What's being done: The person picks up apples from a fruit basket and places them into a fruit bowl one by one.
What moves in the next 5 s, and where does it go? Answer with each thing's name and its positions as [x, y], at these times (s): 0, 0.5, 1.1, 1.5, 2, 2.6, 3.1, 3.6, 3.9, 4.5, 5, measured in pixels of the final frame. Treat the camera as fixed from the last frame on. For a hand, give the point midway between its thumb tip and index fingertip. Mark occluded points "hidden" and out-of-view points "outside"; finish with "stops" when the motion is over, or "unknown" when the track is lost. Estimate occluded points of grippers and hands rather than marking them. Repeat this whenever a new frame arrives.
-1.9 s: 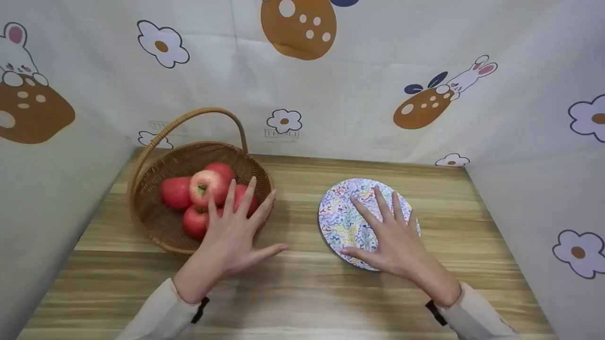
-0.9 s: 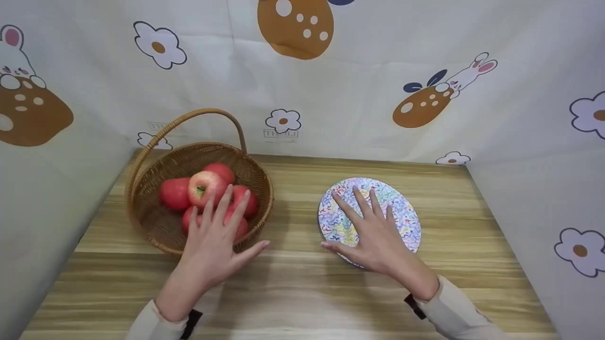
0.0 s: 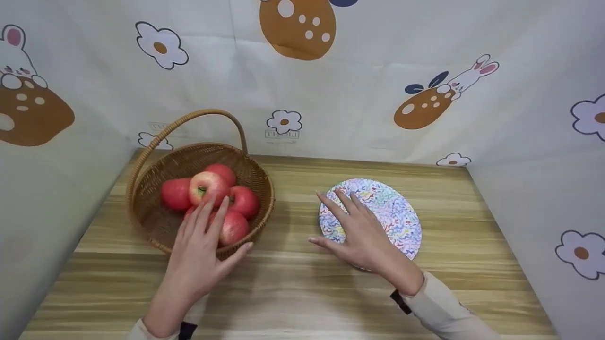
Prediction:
left hand: [235, 224] [221, 225] [201, 231] [189, 234] [171, 240] [150, 243] [139, 240] [137, 227] [138, 224] [142, 216] [140, 216]
right hand: [311, 218] [305, 218] [299, 215] [293, 213] [283, 213] [273, 209] [261, 207] [252, 203] [247, 201] [233, 197] [223, 193]

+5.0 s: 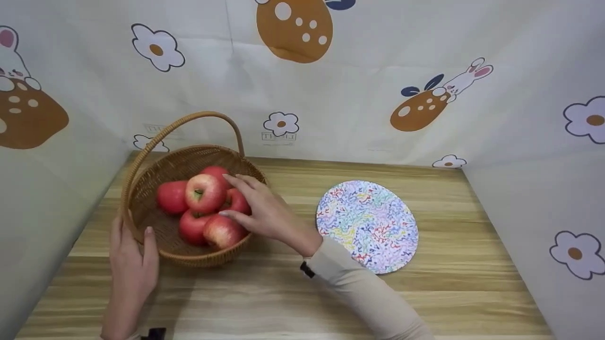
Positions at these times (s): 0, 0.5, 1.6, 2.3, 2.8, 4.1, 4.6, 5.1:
red and yellow apple: [205, 193] [205, 193] [205, 193] [203, 194] [203, 193] [215, 190] [219, 191] [228, 192]
right hand: [220, 196] [210, 195] [196, 194] [191, 197] [191, 196] [204, 191] [210, 191] [219, 192]

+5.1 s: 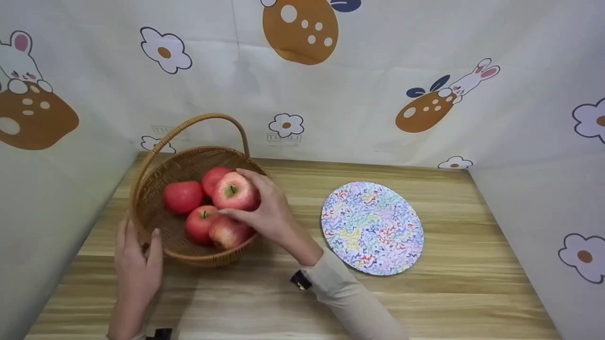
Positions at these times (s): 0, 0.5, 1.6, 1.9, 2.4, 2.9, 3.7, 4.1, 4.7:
red and yellow apple: [234, 193] [242, 197] [260, 200] [265, 201] [275, 201] [284, 201] [296, 203] [304, 204] [310, 203]
right hand: [225, 193] [232, 196] [253, 199] [257, 200] [267, 201] [278, 201] [290, 203] [298, 204] [305, 204]

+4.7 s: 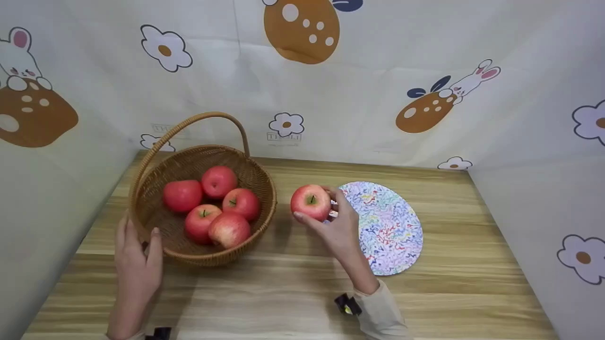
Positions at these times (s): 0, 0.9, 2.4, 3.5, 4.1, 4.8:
red and yellow apple: [310, 203] [326, 198] [358, 193] [380, 195] [388, 196] [394, 193]
right hand: [304, 203] [321, 198] [354, 189] [375, 190] [385, 192] [392, 189]

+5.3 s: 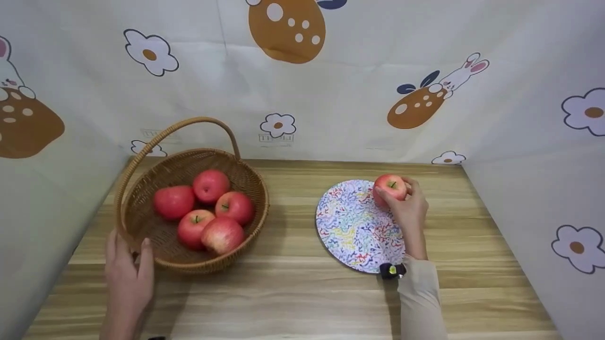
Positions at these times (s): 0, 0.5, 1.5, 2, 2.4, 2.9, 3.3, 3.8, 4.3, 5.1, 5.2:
right hand: [387, 187] [386, 188] [387, 190] [389, 187] [390, 185] [385, 179] [378, 178] [361, 179] [344, 181] [325, 187] [322, 188]

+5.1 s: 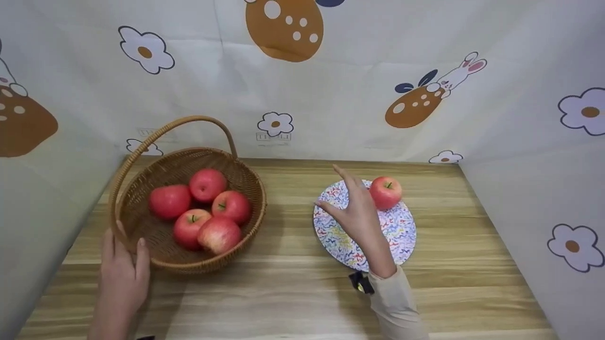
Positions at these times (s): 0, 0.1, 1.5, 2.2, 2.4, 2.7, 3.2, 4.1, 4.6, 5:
right hand: [322, 186] [320, 187] [283, 197] [252, 204] [244, 207] [235, 212] [223, 219] [202, 230] [199, 238] [199, 242]

